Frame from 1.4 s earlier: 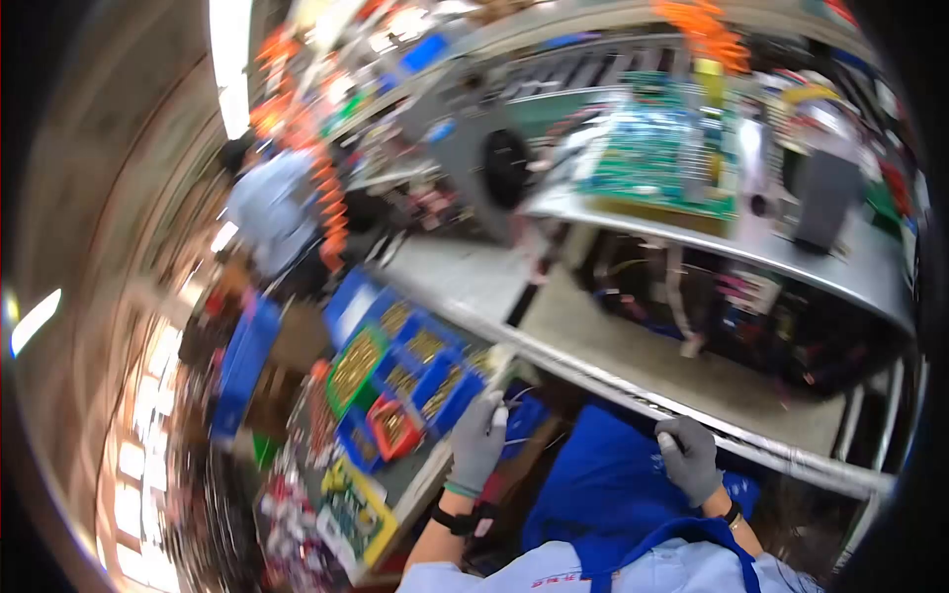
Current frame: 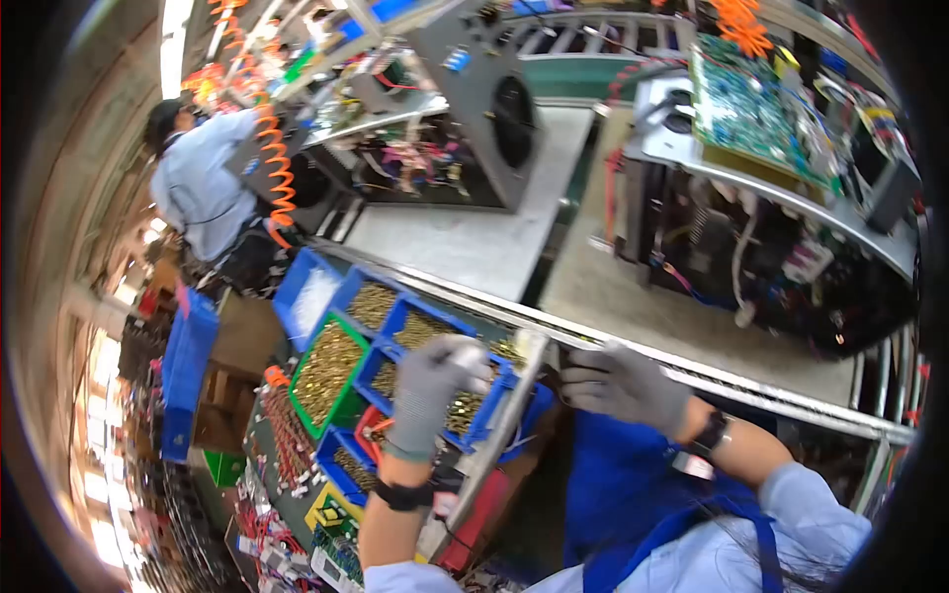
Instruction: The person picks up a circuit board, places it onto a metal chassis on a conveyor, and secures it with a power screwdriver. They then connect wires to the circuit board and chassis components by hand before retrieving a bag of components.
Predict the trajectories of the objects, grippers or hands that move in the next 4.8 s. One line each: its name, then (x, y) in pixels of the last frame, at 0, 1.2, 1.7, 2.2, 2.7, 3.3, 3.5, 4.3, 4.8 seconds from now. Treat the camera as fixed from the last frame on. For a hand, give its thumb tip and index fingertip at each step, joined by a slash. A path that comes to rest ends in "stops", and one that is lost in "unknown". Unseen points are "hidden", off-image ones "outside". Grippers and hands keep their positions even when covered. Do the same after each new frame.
left hand: (468, 355)/(473, 350) (312, 367)/(310, 364) (333, 335)/(332, 326) (724, 345)/(720, 331) (713, 355)/(707, 329) (405, 455)/(394, 441) (409, 449)/(398, 431) (386, 444)/(385, 445) (411, 450)/(402, 449)
right hand: (611, 346)/(582, 364) (727, 353)/(728, 351) (723, 354)/(729, 330) (739, 364)/(742, 344) (740, 357)/(742, 336) (707, 395)/(704, 362) (673, 404)/(669, 370) (674, 397)/(666, 367) (682, 407)/(680, 376)

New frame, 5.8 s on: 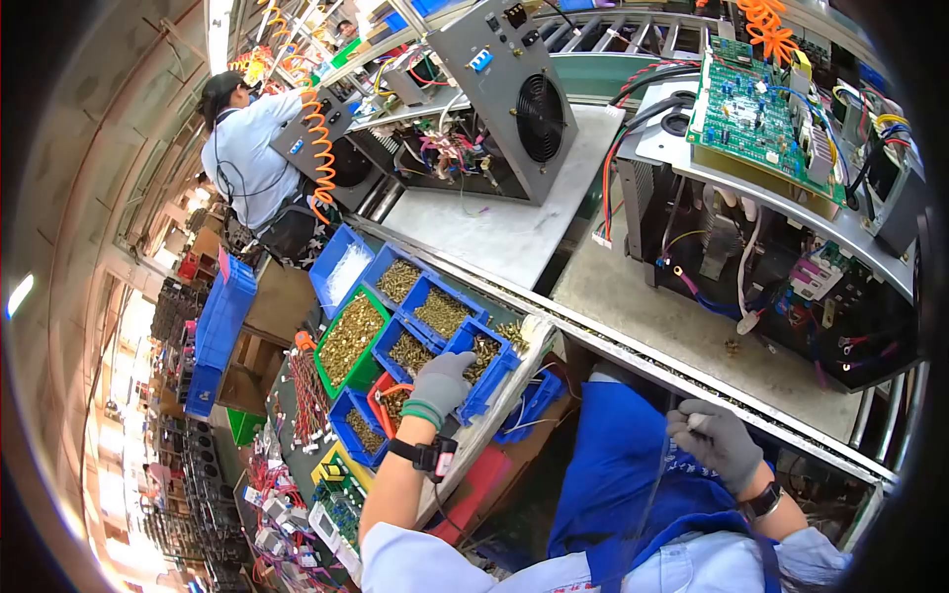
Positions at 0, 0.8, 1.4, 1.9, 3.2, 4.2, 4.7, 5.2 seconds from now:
pneumatic screwdriver: hidden hidden hidden hidden hidden (824, 451) (825, 408) (828, 407)
left hand: (465, 372)/(469, 359) (574, 397)/(578, 385) (748, 388)/(744, 378) (756, 376)/(754, 357) unknown
right hand: (698, 418)/(681, 410) (762, 370)/(769, 358) (800, 422)/(809, 402) (799, 430)/(812, 408) unknown

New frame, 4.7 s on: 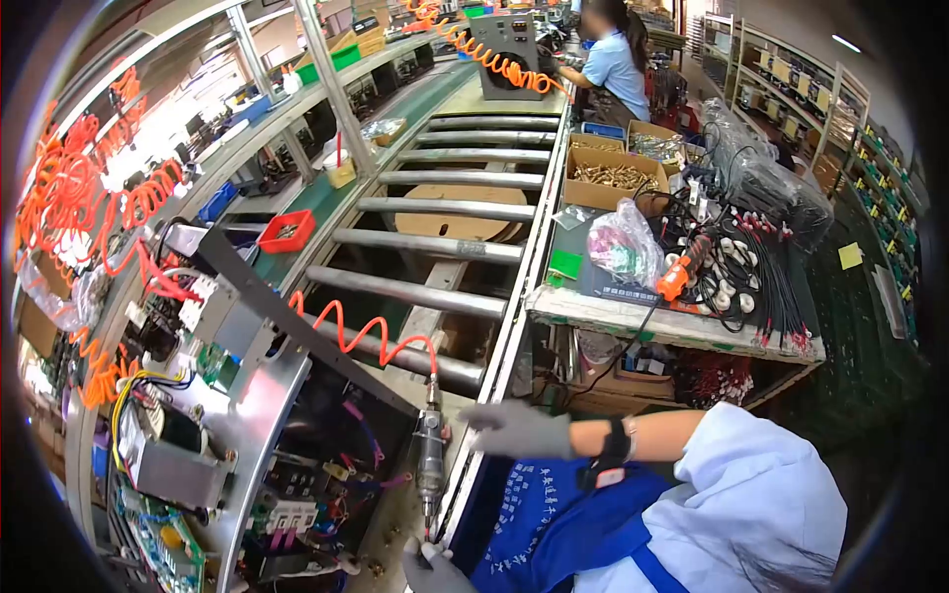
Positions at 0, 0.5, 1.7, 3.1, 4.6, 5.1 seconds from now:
clear plastic bag of components: (624, 245) hidden (620, 244) (602, 245) (602, 245) (607, 257)

